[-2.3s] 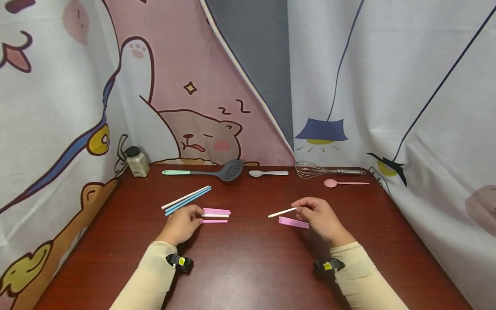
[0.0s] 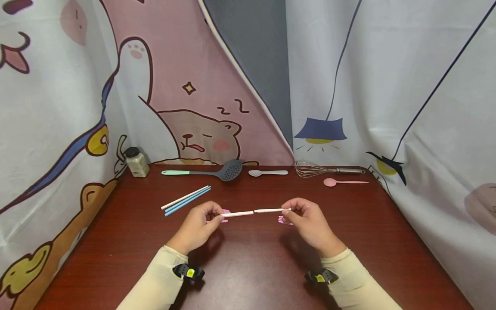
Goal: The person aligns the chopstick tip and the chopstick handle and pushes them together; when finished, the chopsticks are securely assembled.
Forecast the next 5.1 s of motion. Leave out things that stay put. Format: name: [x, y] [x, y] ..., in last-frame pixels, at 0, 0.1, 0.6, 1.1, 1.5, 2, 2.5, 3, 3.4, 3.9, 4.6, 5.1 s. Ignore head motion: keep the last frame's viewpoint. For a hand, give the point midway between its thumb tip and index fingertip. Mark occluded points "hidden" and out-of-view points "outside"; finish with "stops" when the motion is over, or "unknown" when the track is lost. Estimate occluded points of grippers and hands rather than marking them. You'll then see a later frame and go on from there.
white chopstick tip: [270, 210] [270, 211] [269, 211] [270, 211] [271, 211] [271, 212] [272, 212] [272, 211] [272, 211] [273, 212] [272, 213] [260, 205]
white chopstick handle: [236, 214] [238, 214] [237, 213] [238, 213] [238, 212] [238, 213] [238, 213] [237, 210] [238, 212] [238, 213] [238, 213] [227, 206]
left hand: [229, 217] [229, 217] [229, 216] [229, 216] [227, 214] [227, 214] [229, 215] [229, 211] [230, 213] [230, 214] [229, 214] [219, 207]

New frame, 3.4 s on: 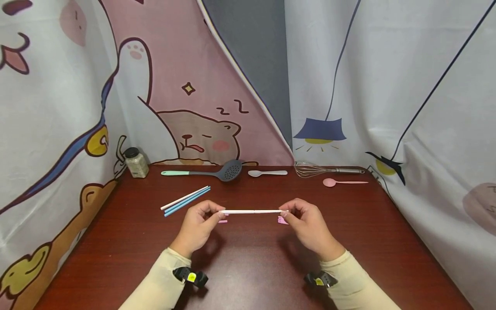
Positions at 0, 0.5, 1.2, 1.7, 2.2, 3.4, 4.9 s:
white chopstick tip: [271, 211] [272, 212] [272, 213] [260, 205] [207, 183] [196, 191] [197, 190]
white chopstick handle: [238, 212] [238, 213] [237, 213] [226, 206] [182, 192] [173, 201] [173, 203]
left hand: [229, 213] [229, 214] [229, 214] [218, 207] [174, 196] [162, 206] [210, 221]
right hand: [287, 213] [285, 215] [285, 215] [289, 208] [299, 205] [297, 207] [305, 225]

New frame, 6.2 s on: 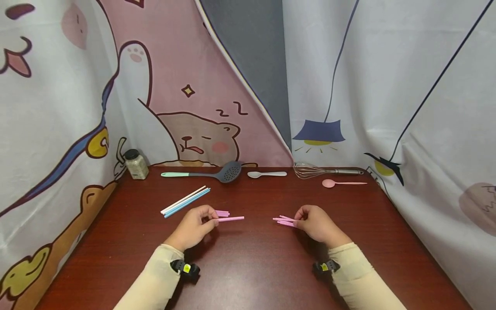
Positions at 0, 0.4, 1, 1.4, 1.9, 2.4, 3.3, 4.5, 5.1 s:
pink chopstick handle: [229, 219] [236, 217] [241, 219] [241, 218] [240, 214] [241, 216] [236, 212] [186, 209] [184, 211]
pink chopstick tip: [286, 220] [273, 216] [271, 219] [274, 217] [273, 213] [274, 215] [269, 212] [211, 199] [206, 198]
left hand: [223, 222] [229, 220] [233, 222] [233, 220] [233, 216] [233, 218] [226, 213] [182, 213] [178, 215]
right hand: [302, 223] [289, 221] [286, 223] [285, 220] [284, 215] [286, 216] [284, 215] [299, 211] [302, 213]

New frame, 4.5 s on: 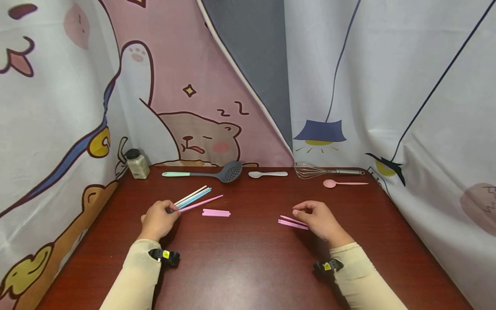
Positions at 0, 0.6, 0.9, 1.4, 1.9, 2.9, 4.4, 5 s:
pink chopstick handle: [215, 214] [215, 214] [215, 214] [216, 215] [217, 218] [234, 218] [239, 215] [239, 215]
pink chopstick tip: [293, 226] [293, 226] [293, 226] [292, 224] [292, 226] [279, 215] [274, 213] [273, 214]
left hand: [183, 213] [179, 215] [202, 211] [212, 218] [212, 224] [226, 219] [233, 216] [232, 217]
right hand: [300, 211] [303, 213] [304, 221] [304, 227] [306, 229] [293, 220] [287, 215] [288, 216]

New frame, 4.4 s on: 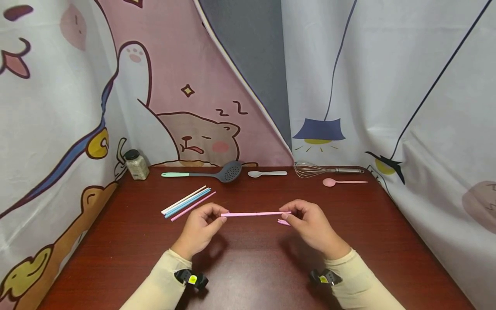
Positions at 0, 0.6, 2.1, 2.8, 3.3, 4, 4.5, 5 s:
pink chopstick handle: [239, 214] [238, 214] [199, 205] [187, 211] [189, 211] [185, 215] stops
pink chopstick tip: [274, 213] [272, 214] [223, 199] [210, 198] stops
pink chopstick handle: [217, 211] [217, 211] [217, 211] [217, 211] [217, 211] [217, 211] [219, 212] [223, 222]
pink chopstick handle: [218, 213] [218, 213] [218, 213] [218, 213] [218, 213] [217, 213] [219, 214] [224, 223]
left hand: [232, 216] [231, 217] [193, 208] [184, 218] [189, 215] [213, 219] [215, 215] [220, 224]
right hand: [287, 215] [287, 216] [290, 213] [296, 214] [299, 223] [301, 229] stops

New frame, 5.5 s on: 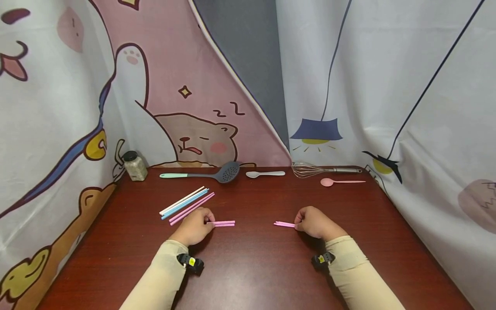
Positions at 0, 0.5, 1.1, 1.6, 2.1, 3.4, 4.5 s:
pink chopstick handle: [221, 222] [233, 217] [239, 216] [239, 217] [239, 214] [211, 200] [197, 212]
pink chopstick tip: [289, 224] [278, 217] [270, 217] [271, 216] [271, 213] [237, 193] [220, 201]
left hand: [219, 225] [231, 219] [236, 218] [237, 218] [235, 216] [206, 203] [193, 216]
right hand: [303, 228] [291, 221] [282, 220] [283, 219] [282, 215] [285, 210] [287, 211]

